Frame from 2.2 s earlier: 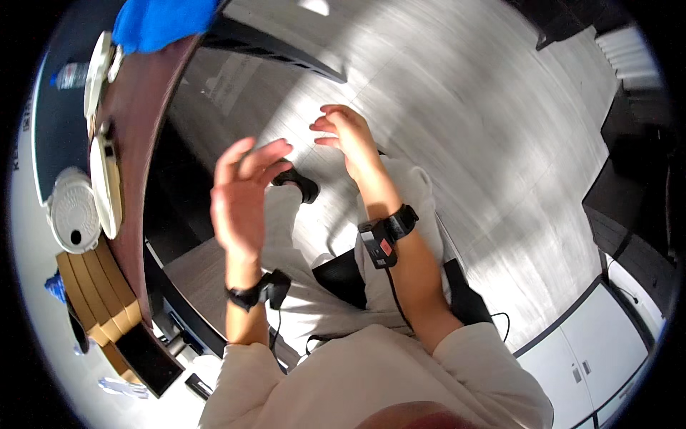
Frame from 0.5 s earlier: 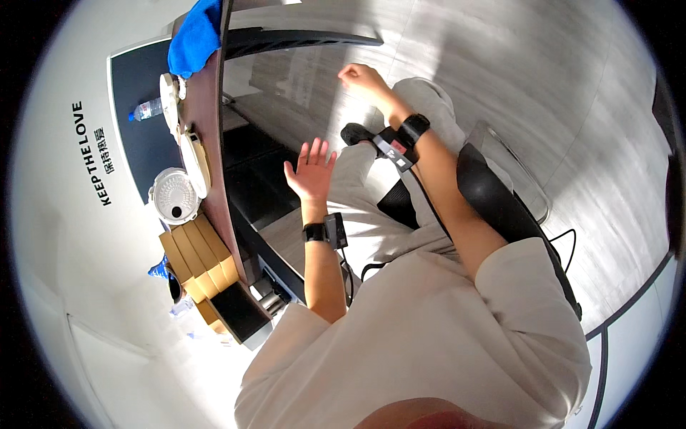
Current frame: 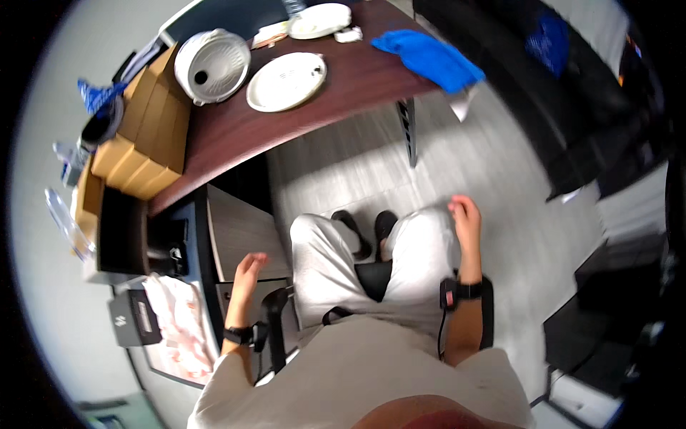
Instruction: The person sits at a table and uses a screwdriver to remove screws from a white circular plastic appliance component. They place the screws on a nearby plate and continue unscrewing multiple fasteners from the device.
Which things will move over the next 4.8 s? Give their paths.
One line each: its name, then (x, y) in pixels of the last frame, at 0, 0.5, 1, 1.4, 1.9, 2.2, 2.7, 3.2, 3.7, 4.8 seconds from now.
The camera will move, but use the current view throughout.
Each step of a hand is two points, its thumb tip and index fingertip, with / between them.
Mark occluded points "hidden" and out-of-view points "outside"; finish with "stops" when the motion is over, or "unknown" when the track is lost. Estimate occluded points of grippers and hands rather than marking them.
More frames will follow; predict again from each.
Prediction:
black office chair with armrests: (375, 284) (382, 293) (382, 315) (366, 339) (355, 292) (348, 257) (337, 207) (326, 195) stops
left hand: (263, 256)/(267, 254) (293, 319)/(290, 316) (297, 324)/(296, 323) (278, 334)/(277, 339) (236, 255)/(234, 261) (238, 253)/(236, 255) (264, 200)/(260, 194) (206, 97)/(206, 95) (212, 45)/(202, 30) (215, 47)/(205, 40)
right hand: (455, 202)/(452, 200) (477, 299)/(496, 304) (474, 306)/(481, 315) (454, 299)/(464, 308) (443, 191)/(451, 199) (438, 178)/(443, 181) (416, 154)/(422, 149) (395, 93)/(401, 94) (376, 54)/(381, 53) (368, 47)/(376, 48)

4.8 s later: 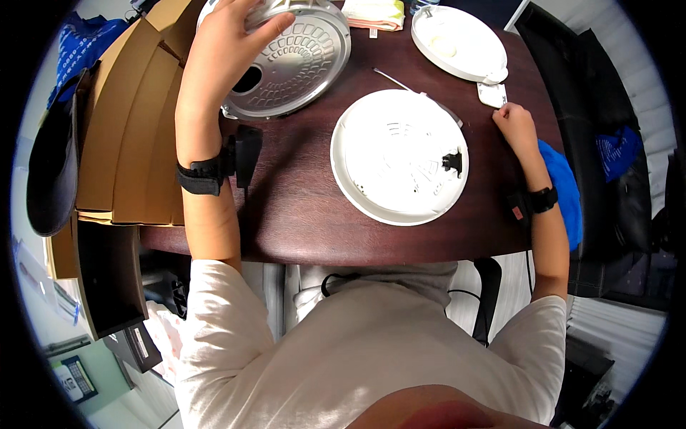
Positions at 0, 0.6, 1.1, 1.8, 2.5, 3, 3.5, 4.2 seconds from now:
left hand: (290, 17)/outside (291, 18)/outside (298, 19)/outside (306, 19)/outside (291, 20)/outside (271, 170)/(264, 129) (264, 275)/(259, 277) (234, 282)/(238, 282)
right hand: (496, 111)/(502, 117) (324, 27)/(327, 19) (311, 22)/(316, 15) (316, 22)/(323, 19) (426, 89)/(432, 90) (423, 124)/(427, 123) (603, 223)/(601, 223) (494, 284)/(481, 292)

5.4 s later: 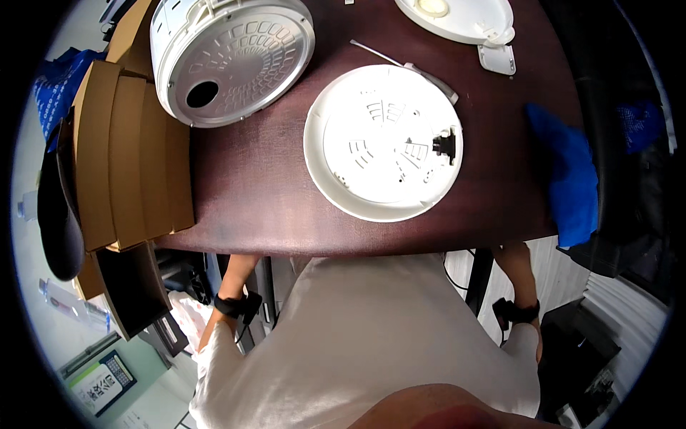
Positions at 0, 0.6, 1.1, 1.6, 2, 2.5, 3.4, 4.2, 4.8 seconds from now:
white rice cooker body with metal inner lid: (230, 59) (230, 59) (242, 48) (232, 42) (234, 47) (261, 52) (254, 36) stops
left hand: (263, 246)/(258, 234) (180, 107)/(170, 82) (266, 32)/outside (235, 19)/outside (212, 29)/outside (234, 20)/outside (278, 0)/outside (285, 4)/outside (296, 2)/outside
right hand: (486, 246)/(494, 235) (422, 140)/(434, 132) (416, 143)/(427, 137) (408, 137)/(419, 129) (414, 135)/(428, 130) (351, 62)/(363, 53) outside outside outside/(307, 2)

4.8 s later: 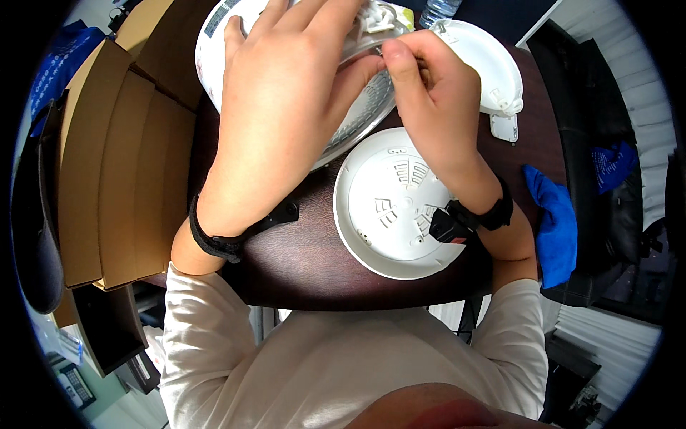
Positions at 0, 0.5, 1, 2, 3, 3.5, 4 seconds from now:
left hand: (382, 59)/(385, 1) (367, 57)/(376, 3) (367, 59)/(385, 6) (367, 57)/(383, 3) (362, 57)/(383, 7) stops
right hand: (375, 49)/(382, 58) (375, 62)/(387, 60) (377, 64)/(394, 54) (369, 62)/(390, 62) (377, 61)/(386, 64) stops

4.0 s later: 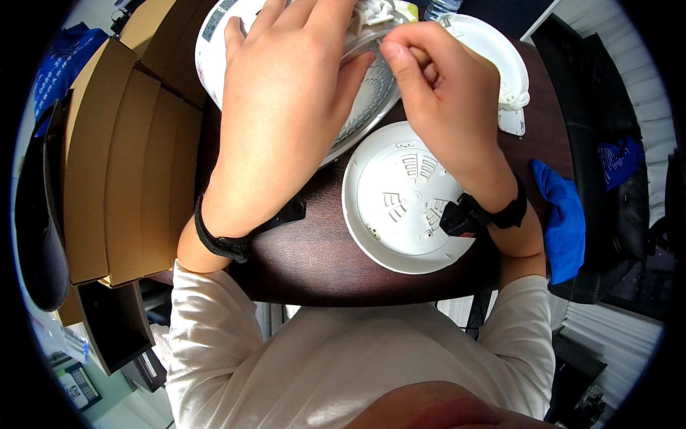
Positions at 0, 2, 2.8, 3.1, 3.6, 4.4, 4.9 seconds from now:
right hand: (380, 49)/(387, 45) (373, 57)/(393, 49) (374, 55)/(396, 54) (370, 56)/(391, 55) (369, 42)/(391, 61) (378, 38)/(381, 69) (373, 45)/(384, 81)

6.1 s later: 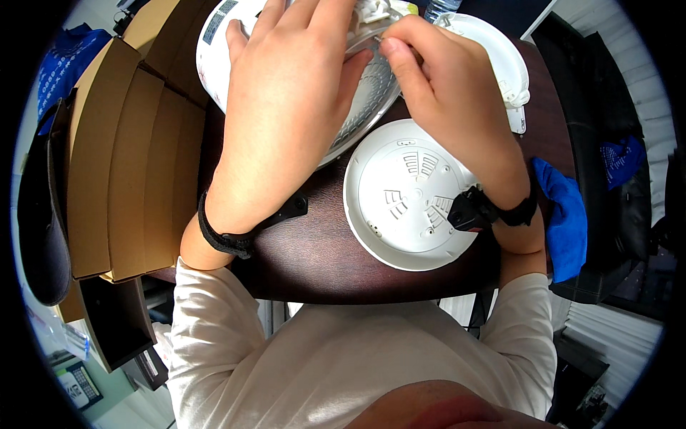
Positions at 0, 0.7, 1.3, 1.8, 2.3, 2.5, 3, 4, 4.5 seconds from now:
white rice cooker body with metal inner lid: (304, 75) (313, 74) (342, 74) (342, 76) (340, 76) (343, 78) (340, 76) (309, 63) (309, 68)
small metal screw: hidden hidden (520, 136) (520, 136) (520, 136) (519, 135) (519, 136) (378, 35) (378, 37)
left hand: (365, 52)/(371, 2) (361, 52)/(371, 2) (353, 48)/outside (337, 45)/outside (329, 43)/outside (338, 47)/outside (335, 48)/outside (371, 46)/outside (368, 47)/outside
right hand: (388, 43)/(394, 50) (376, 47)/(389, 49) (542, 113)/(537, 121) (512, 132)/(507, 140) (519, 138)/(523, 137) (515, 136)/(520, 136) (517, 133)/(516, 134) (375, 44)/(379, 39) (376, 47)/(390, 38)

